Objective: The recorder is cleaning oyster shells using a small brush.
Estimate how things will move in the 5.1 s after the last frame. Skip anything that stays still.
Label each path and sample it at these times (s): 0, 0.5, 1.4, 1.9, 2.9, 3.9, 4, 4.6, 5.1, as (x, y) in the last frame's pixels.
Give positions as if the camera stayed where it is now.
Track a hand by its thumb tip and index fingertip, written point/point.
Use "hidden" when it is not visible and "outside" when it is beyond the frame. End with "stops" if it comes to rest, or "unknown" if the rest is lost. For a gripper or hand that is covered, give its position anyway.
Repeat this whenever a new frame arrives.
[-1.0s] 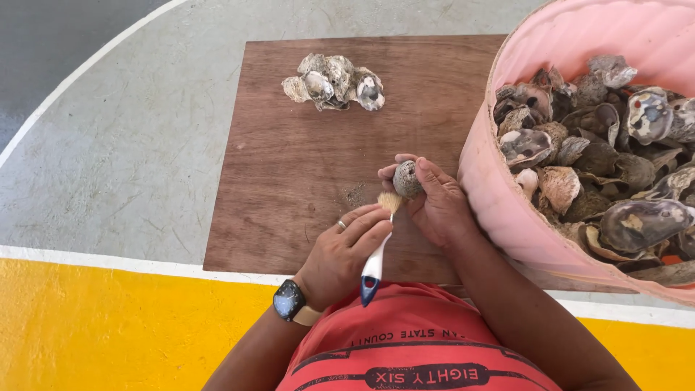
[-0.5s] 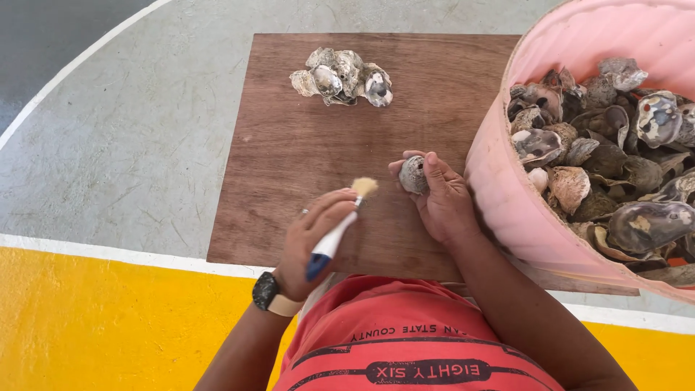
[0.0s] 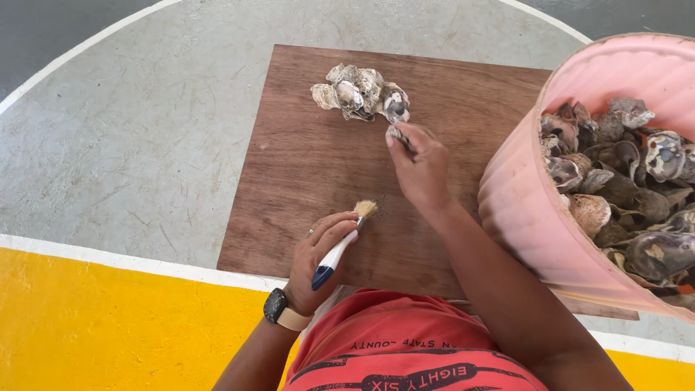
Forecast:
small brush with white and blue handle: (341, 247) (340, 246) (346, 240) (347, 246) (375, 246) (398, 248) (399, 250) (398, 245) (391, 250)
small round gray oyster shell: (397, 136) (381, 116) (368, 116) stops
rough whitish oyster shell: hidden hidden hidden (605, 83) (407, 182) (410, 181) (408, 176) (409, 180) (407, 183)
left hand: (351, 239)/(356, 225) (348, 245)/(355, 225) (362, 230)/(363, 218) (369, 233)/(368, 222) (389, 237)/(391, 219) (397, 244)/(406, 221) (399, 245)/(409, 220) (395, 245)/(403, 222) (388, 250)/(396, 224)
right hand: (388, 138)/(390, 128) (372, 129)/(383, 109) (623, 128)/(624, 93) (621, 96)/(601, 61) (422, 189)/(414, 174) (429, 179)/(417, 173) stops

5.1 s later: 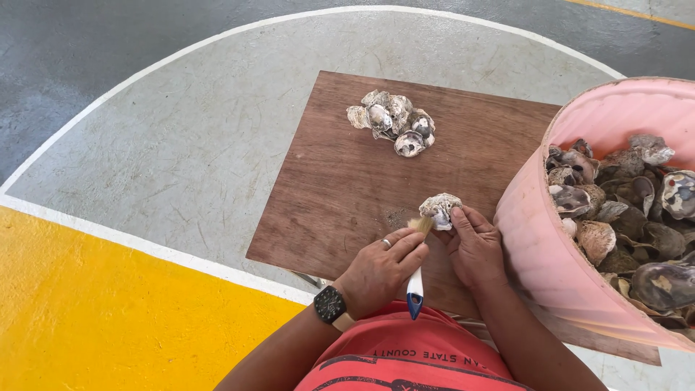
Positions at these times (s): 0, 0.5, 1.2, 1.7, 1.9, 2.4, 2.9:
small brush with white and blue handle: (417, 269) (417, 270) (426, 272) (412, 260) (410, 257) (418, 257) (423, 262)
left hand: (414, 268)/(426, 245) (414, 270)/(427, 246) (422, 270)/(434, 246) (410, 261)/(422, 239) (414, 253)/(427, 230) (418, 252)/(432, 228) (424, 258)/(436, 235)
right hand: (459, 210)/(450, 203) (460, 211)/(451, 204) (462, 214)/(452, 208) (456, 212)/(444, 204) (454, 212)/(442, 205) (449, 216)/(439, 208) (448, 220)/(439, 210)

